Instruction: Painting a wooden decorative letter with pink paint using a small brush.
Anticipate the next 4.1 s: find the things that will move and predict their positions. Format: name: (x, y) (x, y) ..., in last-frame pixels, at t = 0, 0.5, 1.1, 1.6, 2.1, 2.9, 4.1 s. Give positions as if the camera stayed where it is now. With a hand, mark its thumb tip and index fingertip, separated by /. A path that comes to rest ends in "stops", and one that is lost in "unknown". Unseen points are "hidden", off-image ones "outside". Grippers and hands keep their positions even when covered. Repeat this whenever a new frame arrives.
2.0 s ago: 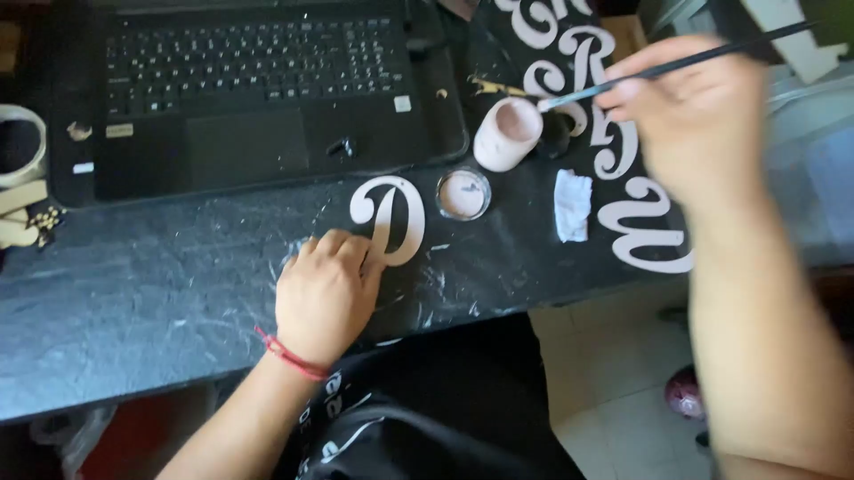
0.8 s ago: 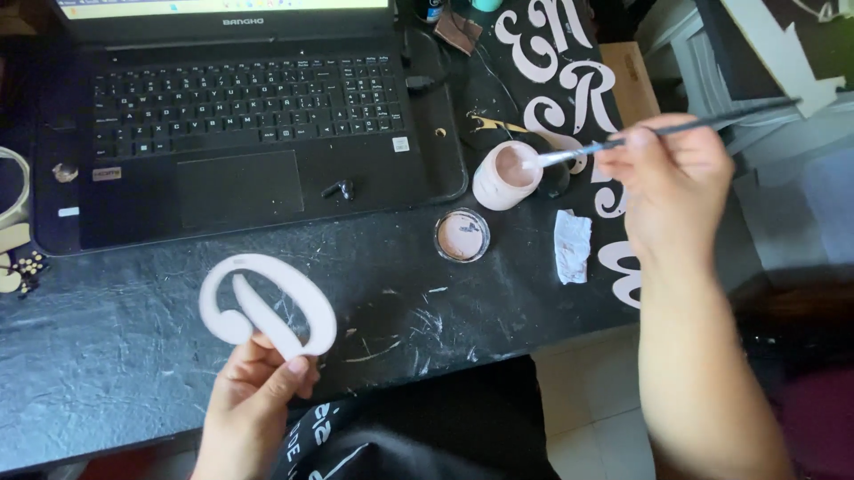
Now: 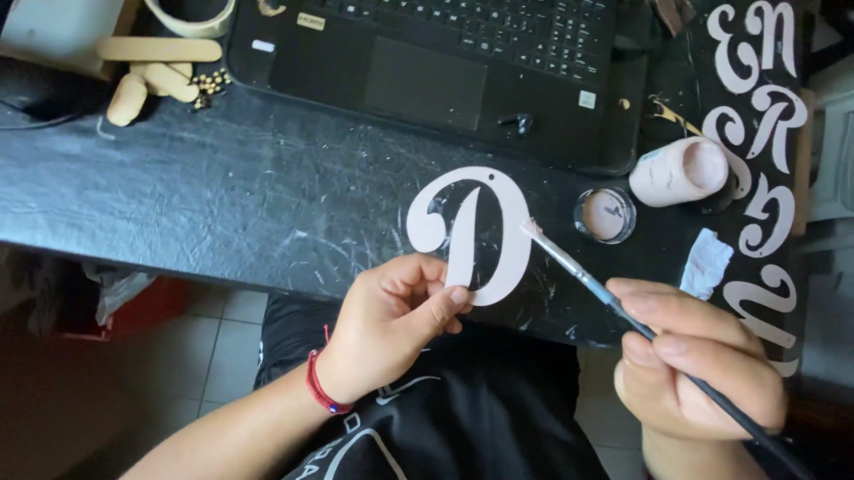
pink wooden letter D: (464, 237) (447, 234) (432, 225) (427, 226) (427, 231) (438, 260) (461, 293)
small paintbrush with dark handle: (660, 344) (600, 342) (614, 368) (566, 355) (575, 351) (697, 270) (664, 270)
left hand: (464, 294)/(461, 294) (449, 299)/(447, 298) (432, 287)/(428, 287) (428, 289)/(423, 295) (426, 295)/(420, 301) (425, 322)/(421, 330) (433, 353)/(431, 358)
right hand: (633, 336)/(683, 342) (575, 332)/(609, 346) (604, 420)/(618, 384) (532, 358)/(548, 352) (541, 356)/(558, 352) (745, 282)/(755, 249) (668, 271)/(683, 236)

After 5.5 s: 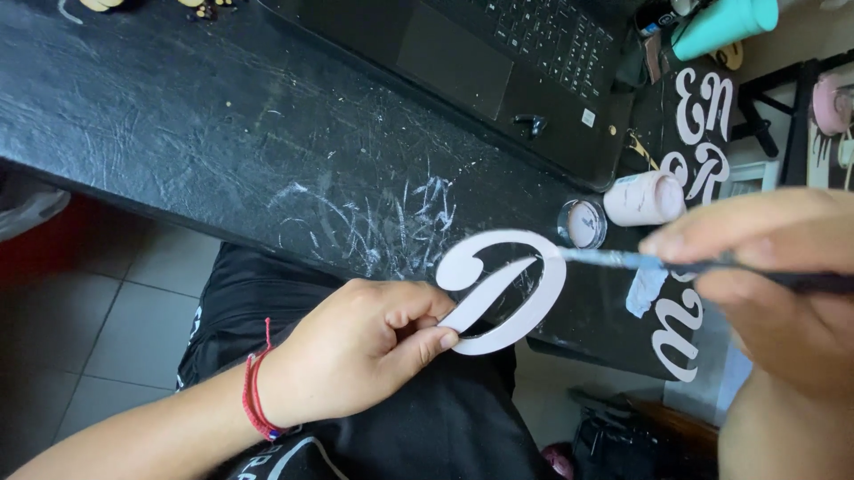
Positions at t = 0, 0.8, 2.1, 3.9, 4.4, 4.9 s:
small paintbrush with dark handle: (721, 269) (720, 225) (717, 376) (721, 357) (689, 413) (695, 408)
left hand: (451, 337)/(452, 338) (446, 345)/(444, 349) (441, 331)/(436, 330) (463, 339)/(455, 343) (454, 339)/(443, 345) (455, 340)/(440, 350)
right hand: (719, 277)/(740, 232) (732, 217)/(748, 185) (744, 383)/(757, 389) (737, 367)/(770, 360) (677, 419)/(718, 420) (687, 413)/(722, 402)

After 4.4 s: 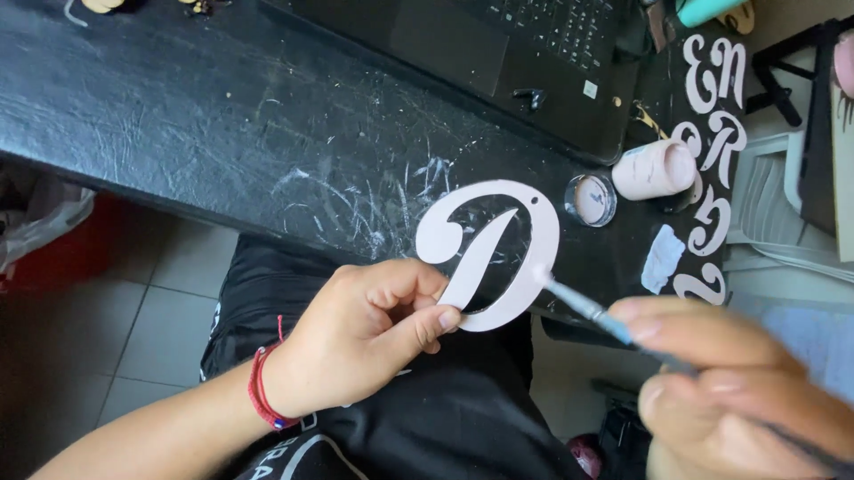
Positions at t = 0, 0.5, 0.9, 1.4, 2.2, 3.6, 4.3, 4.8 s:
pink wooden letter D: (482, 253) (483, 257) (477, 260) (473, 257) (452, 233) (454, 223) (445, 224) (441, 226)
small paintbrush with dark handle: (694, 372) (701, 368) (713, 355) (677, 364) (627, 404) (538, 396) (575, 410) (579, 389)
left hand: (456, 315)/(445, 322) (456, 316)/(442, 326) (451, 317)/(437, 330) (445, 314)/(432, 325) (435, 295)/(425, 307) (443, 287)/(427, 306) (434, 284)/(426, 294) (429, 285)/(425, 295)
right hand: (683, 380)/(724, 376) (693, 374)/(727, 358) (748, 381)/(715, 336) (642, 389)/(705, 362) (602, 401)/(617, 385) (533, 414)/(543, 400) (565, 411)/(568, 382) (564, 393)/(583, 385)

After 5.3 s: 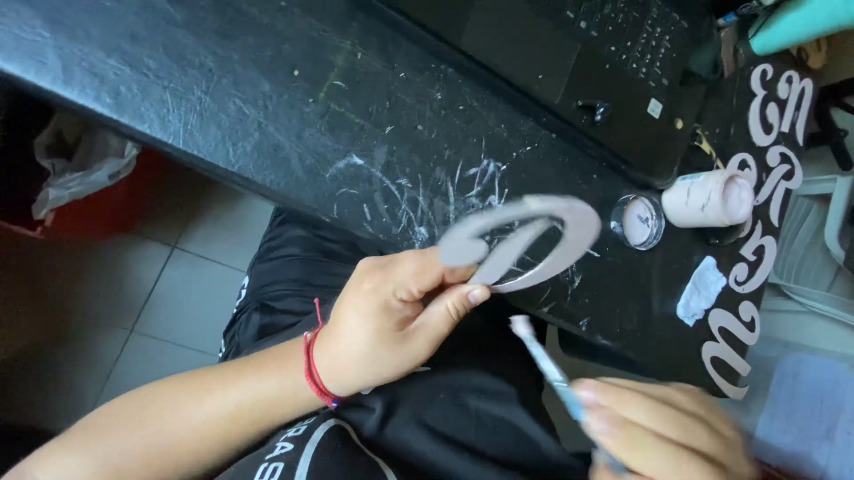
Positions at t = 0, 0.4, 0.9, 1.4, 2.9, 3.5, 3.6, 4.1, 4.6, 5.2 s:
pink wooden letter D: (516, 244) (551, 276) (559, 284) (547, 274) (435, 229) (432, 227) (433, 227) (433, 226) (435, 230) (436, 198)
small paintbrush with dark handle: (594, 433) (596, 423) (585, 425) (623, 425) (558, 188) (557, 174) (560, 172) (546, 160) (610, 184) (612, 198)
left hand: (478, 293)/(474, 293) (487, 314)/(485, 291) (479, 314)/(492, 291) (483, 312)/(479, 291) (405, 214)/(408, 227) (405, 216)/(400, 226) (404, 216)/(399, 226) (401, 216)/(397, 228) (401, 209)/(400, 218) (400, 219)/(392, 126)
right hand: (586, 443)/(591, 416) (587, 414)/(615, 415) (567, 432)/(607, 430) (623, 440)/(644, 458) (524, 191)/(540, 184) (511, 178)/(522, 172) (511, 176)/(527, 170) (511, 160)/(529, 157) (615, 179)/(630, 173) (592, 190)/(612, 185)

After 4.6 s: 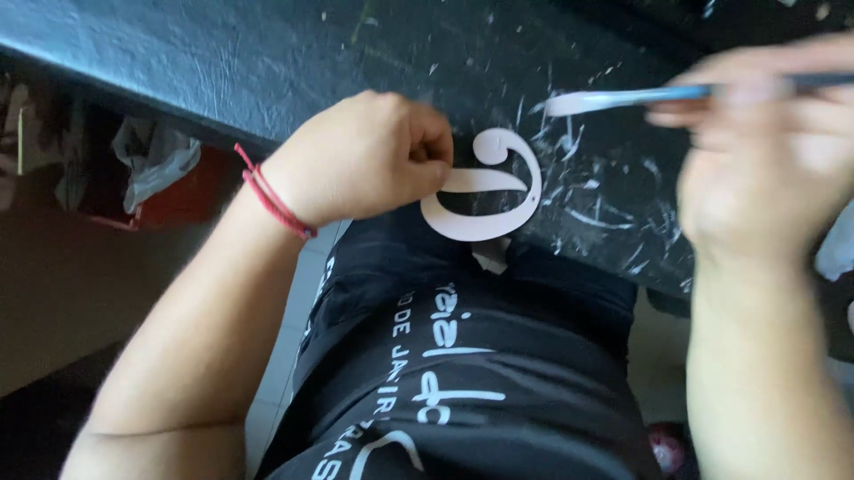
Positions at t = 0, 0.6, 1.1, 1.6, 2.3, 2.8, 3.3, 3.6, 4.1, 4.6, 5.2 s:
pink wooden letter D: (482, 181) (478, 139) (472, 136) (463, 134) (460, 134) (463, 137) stops
small paintbrush with dark handle: (721, 89) (721, 112) (667, 84) (649, 86) (627, 96) (643, 108) (639, 94) (639, 88) (644, 65) (650, 73) (665, 115)
left hand: (440, 159)/(441, 171) (436, 167)/(420, 56) (427, 77)/(433, 63) (424, 76)/(428, 63) stops
right hand: (729, 80)/(753, 70) (691, 105)/(721, 94) (565, 101)/(585, 99) (567, 101)/(587, 93) (543, 97)/(569, 97) (561, 113)/(584, 106) (565, 113)/(591, 104) (559, 108)/(583, 102) (561, 92)/(582, 85) (571, 91)/(595, 86) (593, 123)/(619, 118)

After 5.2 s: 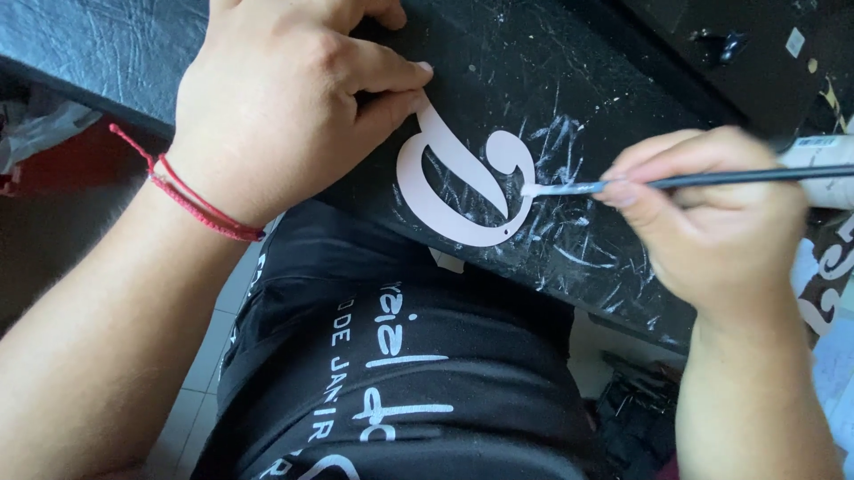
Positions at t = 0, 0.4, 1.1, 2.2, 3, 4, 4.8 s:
small paintbrush with dark handle: (694, 180) (662, 193) (627, 234) (698, 183) (684, 244) (560, 310) (651, 287)
right hand: (610, 171)/(640, 171) (606, 164)/(630, 177) (571, 199)/(597, 208) (598, 170)/(625, 172) (604, 192)/(618, 215) (540, 259)/(550, 268) (600, 241)/(601, 223)

